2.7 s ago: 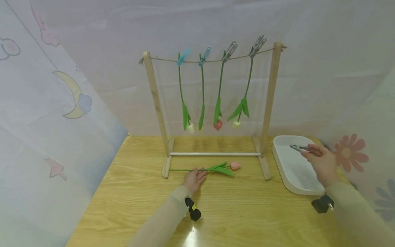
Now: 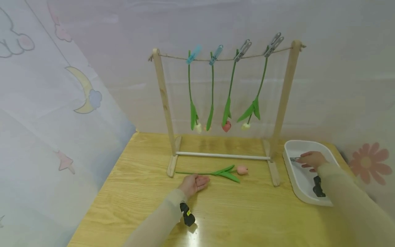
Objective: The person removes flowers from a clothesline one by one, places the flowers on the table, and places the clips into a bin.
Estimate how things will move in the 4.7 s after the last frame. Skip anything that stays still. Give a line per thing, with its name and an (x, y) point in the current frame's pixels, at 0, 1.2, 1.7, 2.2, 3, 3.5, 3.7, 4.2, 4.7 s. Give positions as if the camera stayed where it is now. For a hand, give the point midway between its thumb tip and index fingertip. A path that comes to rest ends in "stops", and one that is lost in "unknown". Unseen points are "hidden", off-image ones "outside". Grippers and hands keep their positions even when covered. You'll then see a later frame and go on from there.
left hand: (206, 176) (202, 175) (200, 175) (192, 167) (183, 149) (183, 139) (185, 133) (185, 120) (182, 105)

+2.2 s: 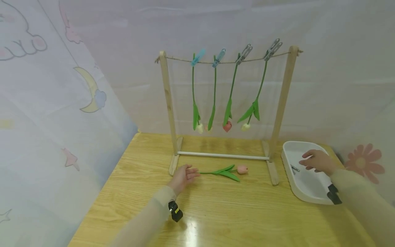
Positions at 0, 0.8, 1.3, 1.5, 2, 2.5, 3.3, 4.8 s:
left hand: (193, 166) (186, 148) (186, 137) (188, 132) (188, 119) (186, 105) (188, 99) (196, 94)

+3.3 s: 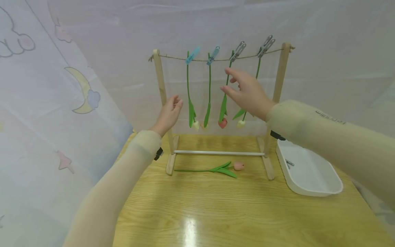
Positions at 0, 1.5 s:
left hand: (184, 97) (191, 93)
right hand: (227, 78) (199, 47)

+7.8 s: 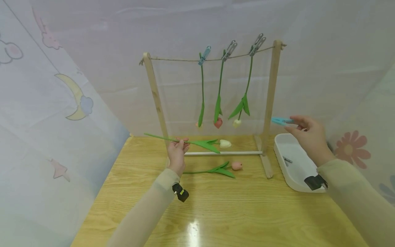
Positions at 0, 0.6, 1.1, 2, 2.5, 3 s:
white tulip: (193, 143) (197, 147) (201, 152) (210, 157) (212, 159) (212, 161)
bright blue clothespin: (281, 121) (294, 132) (300, 137) (306, 141) (305, 141) (303, 142)
left hand: (186, 140) (190, 145) (193, 151) (204, 157) (207, 159) (205, 162)
right hand: (292, 121) (303, 132) (309, 138) (314, 140) (316, 142) (314, 144)

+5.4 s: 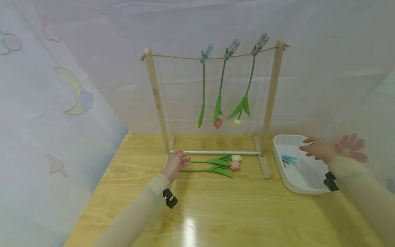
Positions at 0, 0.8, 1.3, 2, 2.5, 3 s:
left hand: (186, 153) (178, 132) (181, 124) (191, 106) (196, 100) (200, 97)

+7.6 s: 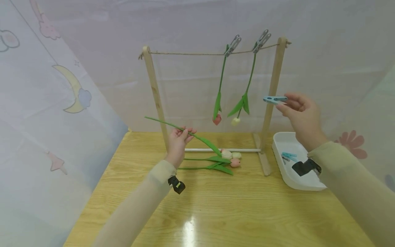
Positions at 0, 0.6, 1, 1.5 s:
pale peach tulip: (194, 136) (197, 147) (200, 153) (203, 159)
pale blue clothespin: (275, 100) (287, 114) (291, 120) (295, 126)
left hand: (191, 128) (191, 140) (194, 147) (197, 153)
right hand: (285, 100) (298, 114) (302, 120) (305, 125)

